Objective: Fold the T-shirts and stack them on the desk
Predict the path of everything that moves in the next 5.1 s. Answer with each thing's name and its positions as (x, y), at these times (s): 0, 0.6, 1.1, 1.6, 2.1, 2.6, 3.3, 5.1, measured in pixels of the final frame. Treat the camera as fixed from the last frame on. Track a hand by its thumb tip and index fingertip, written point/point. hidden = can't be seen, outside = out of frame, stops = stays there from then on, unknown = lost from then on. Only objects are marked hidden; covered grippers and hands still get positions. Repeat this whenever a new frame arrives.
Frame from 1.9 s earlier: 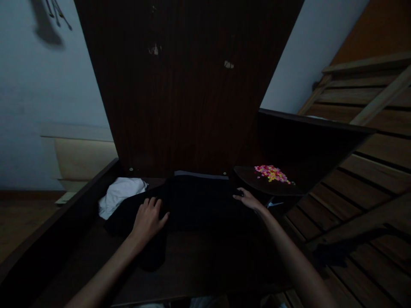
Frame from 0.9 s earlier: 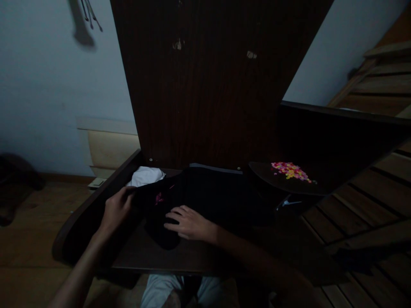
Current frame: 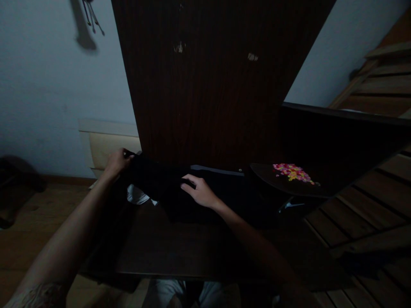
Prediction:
black T-shirt: (198, 200) (198, 198) (200, 200) (200, 198) (201, 198) (201, 199) (201, 199) (212, 199)
left hand: (134, 155)/(129, 154) (172, 209)/(168, 212) (145, 195)/(154, 189) (136, 171)/(134, 162) (143, 178)/(125, 168) (149, 175)/(135, 159) (145, 185)/(127, 184) (178, 196)/(176, 173)
right hand: (181, 185)/(178, 185) (173, 202)/(171, 208) (189, 191)/(186, 193) (189, 175)/(188, 172) (191, 177)/(195, 171) (191, 177)/(191, 172) (203, 183)/(201, 176) (175, 177)/(174, 177)

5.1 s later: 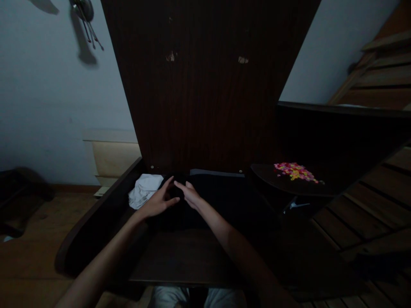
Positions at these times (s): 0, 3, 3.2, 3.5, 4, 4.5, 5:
left hand: (177, 201)/(175, 178) (149, 221)/(154, 219) (151, 233)/(162, 225) (157, 229)/(162, 218) (159, 229)/(159, 230) (154, 235)/(159, 229) (152, 232)/(156, 229)

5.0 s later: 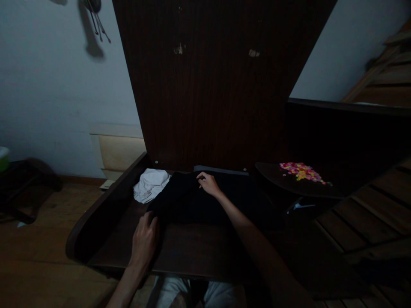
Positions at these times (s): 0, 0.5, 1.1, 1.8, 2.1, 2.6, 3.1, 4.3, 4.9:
black T-shirt: (212, 200) (213, 200) (213, 200) (212, 200) (201, 198) (190, 199) (190, 199) (187, 198) (234, 187)
left hand: (155, 224)/(159, 221) (157, 224)/(156, 222) (159, 229)/(160, 229) (161, 220)/(156, 218) (135, 209)/(127, 207) (124, 211)/(117, 210) (114, 210)/(107, 194) (105, 196)/(90, 195) (227, 182)/(228, 170)
right hand: (200, 181)/(196, 180) (200, 182)/(196, 181) (200, 183)/(196, 181) (191, 168)/(188, 167) (168, 155)/(164, 153) (152, 159)/(149, 156) (152, 152)/(150, 149) (158, 150)/(155, 150) (230, 140)/(233, 139)

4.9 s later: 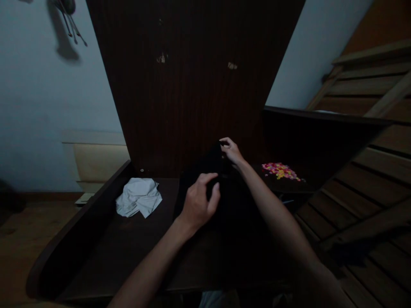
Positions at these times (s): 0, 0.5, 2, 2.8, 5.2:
black T-shirt: (222, 192) (218, 201) (216, 192) (215, 194) (218, 205)
white T-shirt: (139, 198) (139, 198) (139, 198) (139, 198) (157, 182)
left hand: (215, 188)/(215, 177) (250, 231)/(250, 215) (187, 185)/(184, 173) (191, 177)/(187, 181) (161, 165)/(160, 169)
right hand: (216, 146)/(218, 144) (236, 181)/(239, 175) (234, 183)/(236, 178) (244, 203)/(244, 180) (169, 186)/(173, 191)

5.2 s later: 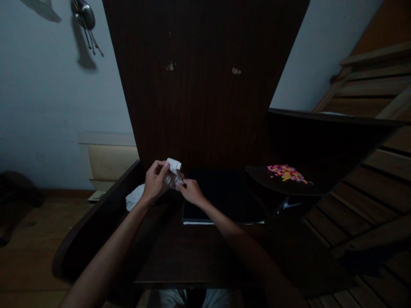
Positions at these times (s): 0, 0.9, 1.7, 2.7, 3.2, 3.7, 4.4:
white T-shirt: (164, 180) (190, 183) (201, 180) (196, 172) (206, 173) (200, 201) (200, 204)
left hand: (168, 164)/(167, 168) (177, 173)/(177, 175) (177, 172)/(179, 163) (159, 151)/(170, 148) (160, 146)/(162, 152) (161, 171)/(159, 174) (176, 219)/(169, 230)
right hand: (175, 184)/(178, 189) (206, 186)/(205, 181) (225, 159)/(218, 167) (239, 151)/(227, 158) (263, 130)/(257, 139) (237, 173)/(235, 177) (232, 216)/(243, 224)

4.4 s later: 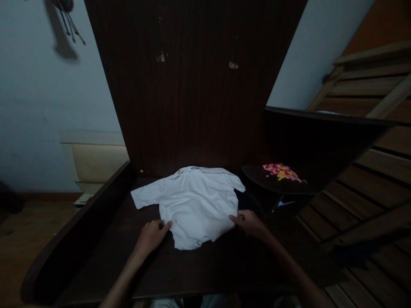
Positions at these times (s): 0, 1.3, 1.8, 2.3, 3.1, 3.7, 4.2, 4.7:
white T-shirt: (196, 207) (197, 238) (195, 236) (195, 232) (198, 233) (197, 235) (196, 236) (199, 235)
left hand: (170, 224)/(163, 236) (143, 225)/(134, 234) (142, 196)/(139, 197) (137, 191)/(130, 186) (168, 184)/(169, 180) (167, 191)/(168, 187) (166, 189)/(167, 186) (205, 182)/(204, 182)
right hand: (228, 219)/(240, 227) (244, 221)/(252, 229) (221, 177)/(220, 178) (211, 171)/(210, 172) unknown

